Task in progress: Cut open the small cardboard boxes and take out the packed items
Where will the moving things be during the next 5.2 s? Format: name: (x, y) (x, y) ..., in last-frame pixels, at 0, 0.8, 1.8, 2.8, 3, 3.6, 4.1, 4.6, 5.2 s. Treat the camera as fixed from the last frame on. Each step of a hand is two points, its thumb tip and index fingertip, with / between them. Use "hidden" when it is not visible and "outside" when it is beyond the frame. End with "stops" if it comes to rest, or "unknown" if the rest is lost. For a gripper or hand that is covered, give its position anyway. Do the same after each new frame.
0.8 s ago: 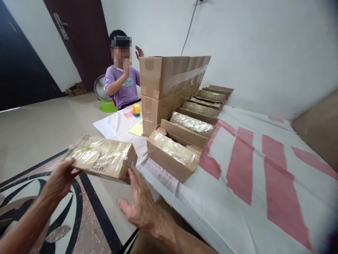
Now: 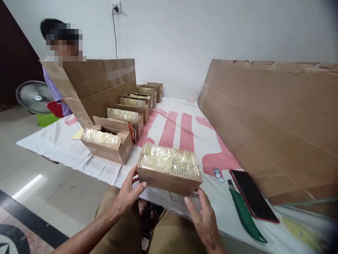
small cardboard box with tape and printed label: (169, 169) (168, 172) (171, 170) (170, 170) (170, 170) (174, 174) (177, 174) stops
green utility knife: (245, 214) (245, 214) (205, 174) (174, 161) (180, 164) (221, 174) (231, 193) (223, 207) (223, 207)
left hand: (145, 179)/(144, 165) (137, 171)/(137, 163) (148, 164)/(152, 150) (147, 166)/(150, 151) (147, 165)/(150, 152) (148, 166)/(153, 154) (151, 169)/(154, 163) (163, 174)/(166, 177) (169, 177)/(174, 177)
right hand: (189, 196)/(192, 186) (227, 205)/(225, 196) (205, 178)/(200, 169) (184, 163)/(184, 167) (197, 164)/(194, 170) (233, 176)/(233, 182) (233, 194)/(225, 186) (214, 167)/(208, 162) (193, 162)/(193, 164)

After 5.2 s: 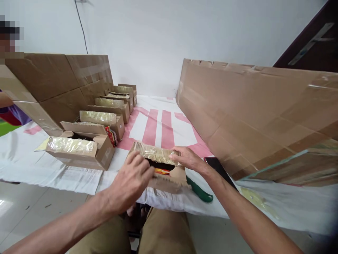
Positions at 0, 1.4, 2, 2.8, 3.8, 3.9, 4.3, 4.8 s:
small cardboard box with tape and printed label: (158, 169) (159, 169) (154, 162) (154, 161) (157, 155) stops
red snack packet: (162, 171) (162, 171) (153, 165) (152, 164) (122, 164) (123, 166) (143, 176) (146, 180)
left hand: (148, 174)/(153, 174) (142, 177)/(145, 169) (136, 175)/(139, 167) (136, 174)/(140, 166) (108, 166)/(109, 154) (106, 171)/(107, 156) (116, 186)/(127, 164) (107, 192)/(117, 173)
right hand: (170, 156)/(171, 157) (165, 149)/(162, 149) (159, 160)/(153, 160) (153, 165)/(153, 170) (143, 189)/(134, 174) (156, 183)/(158, 156) (156, 196)/(158, 170) (147, 206)/(150, 180)

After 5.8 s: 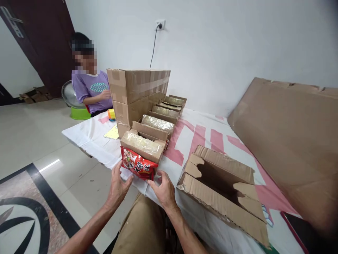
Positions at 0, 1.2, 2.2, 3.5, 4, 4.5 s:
red snack packet: (139, 164) (149, 150) (153, 142) stops
small slit cardboard box with taped flaps: (144, 144) (153, 133) (155, 126) stops
small slit cardboard box with taped flaps: (157, 126) (162, 119) (165, 114) stops
left hand: (131, 174)/(123, 161) (150, 157)/(143, 143) (153, 147)/(145, 135) (158, 153)/(157, 140) (179, 184)/(182, 162) (198, 192)/(186, 160)
right hand: (150, 181)/(155, 172) (157, 158)/(163, 146) (160, 150)/(164, 145) (156, 198)/(146, 195) unknown

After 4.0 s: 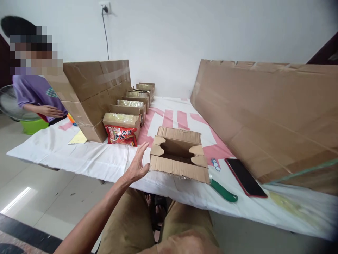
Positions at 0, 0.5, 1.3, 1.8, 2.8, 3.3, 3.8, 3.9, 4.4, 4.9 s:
small cardboard box with tape and printed label: (178, 155) (179, 155) (185, 160) (166, 165) (167, 167) (164, 168) (170, 168) (168, 167) (115, 147) (116, 144)
left hand: (150, 163)/(148, 144) (161, 163)/(152, 141) (163, 155)/(153, 141) (146, 163)/(138, 152) (147, 164)/(138, 150) (146, 157)/(144, 148) (146, 159)/(145, 150) (142, 160)/(141, 151) (96, 139)/(97, 135) (95, 134)/(86, 129)

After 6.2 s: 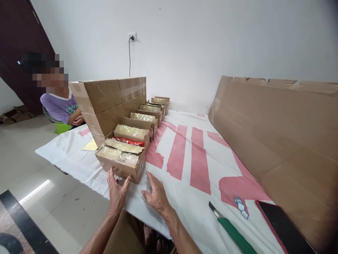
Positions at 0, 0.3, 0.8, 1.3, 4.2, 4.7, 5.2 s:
right hand: (145, 191)/(145, 172) (139, 187)/(141, 167) (139, 186)/(138, 171) (141, 183)/(138, 173) unknown

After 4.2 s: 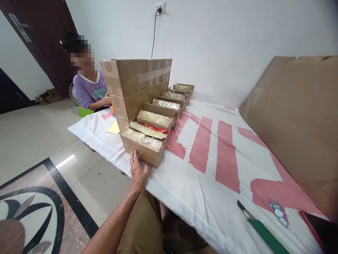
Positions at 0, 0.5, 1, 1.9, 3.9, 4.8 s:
green utility knife: (261, 230) (261, 230) (261, 230) (261, 230) (261, 230) (283, 246)
small cardboard box with yellowish tape: hidden (85, 117) (85, 117) (98, 136) (207, 182) (216, 188)
left hand: (145, 163)/(135, 150) (146, 163)/(136, 150) (145, 165)/(137, 151) (80, 134)/(80, 135) (152, 166)/(137, 154) (182, 167)/(176, 164)

